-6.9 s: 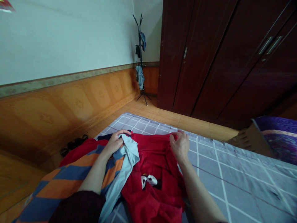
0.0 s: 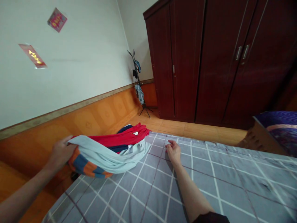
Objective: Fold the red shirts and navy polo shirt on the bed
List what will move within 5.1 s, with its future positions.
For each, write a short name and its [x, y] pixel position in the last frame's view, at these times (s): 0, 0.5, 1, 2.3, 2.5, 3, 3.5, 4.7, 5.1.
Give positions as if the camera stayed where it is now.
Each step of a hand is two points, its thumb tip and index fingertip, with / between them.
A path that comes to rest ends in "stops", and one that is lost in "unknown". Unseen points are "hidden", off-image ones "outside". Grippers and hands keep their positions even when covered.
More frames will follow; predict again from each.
red T-shirt with cartoon eyes: [123, 138] [117, 155] [117, 155] [120, 161] [118, 162] [118, 160] [119, 159] [165, 167] [163, 184]
light blue shirt with orange and blue stripes: [100, 161] [131, 161] stops

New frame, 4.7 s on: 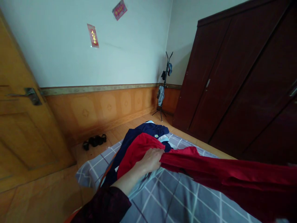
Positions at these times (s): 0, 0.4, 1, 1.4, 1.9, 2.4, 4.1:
red T-shirt with cartoon eyes: [204, 172] [211, 186] [207, 201] [214, 198] [210, 190] [212, 183] outside
left hand: [158, 161]/[163, 156] [148, 146]/[152, 143] [175, 153]/[176, 149] [181, 146]/[182, 140] [202, 212]/[207, 203] outside/[230, 197] [214, 180]/[220, 176]

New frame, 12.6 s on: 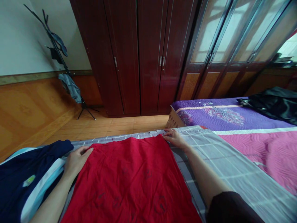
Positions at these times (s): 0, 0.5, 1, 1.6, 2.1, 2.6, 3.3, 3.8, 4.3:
red T-shirt with cartoon eyes: [130, 186] [130, 185] [132, 185] [134, 187] [134, 186] [131, 196] stops
left hand: [92, 149]/[90, 150] [94, 148]/[90, 147] [85, 147]/[84, 148] [86, 149]/[88, 142] [85, 146]/[86, 146] [127, 167]/[128, 150] [118, 160]/[117, 146] [123, 184]/[120, 161] [67, 185]/[73, 178]
right hand: [164, 137]/[163, 137] [159, 139]/[160, 138] [170, 132]/[169, 133] [167, 132]/[167, 134] [169, 134]/[168, 135] [135, 161]/[133, 146] [143, 150]/[144, 138] [141, 150]/[142, 140] [142, 149]/[142, 141]

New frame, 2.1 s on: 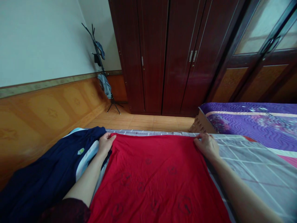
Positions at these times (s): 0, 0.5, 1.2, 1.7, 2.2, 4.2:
red T-shirt with cartoon eyes: [155, 183] [154, 191] [154, 191] [154, 191] [154, 191] [155, 186]
left hand: [115, 135]/[115, 135] [150, 162]/[151, 147] [141, 153]/[140, 140] [145, 177]/[143, 155] [102, 163]/[106, 159] [122, 130]/[120, 128]
right hand: [196, 139]/[196, 140] [157, 159]/[156, 144] [166, 150]/[168, 138] [164, 149]/[165, 140] stops

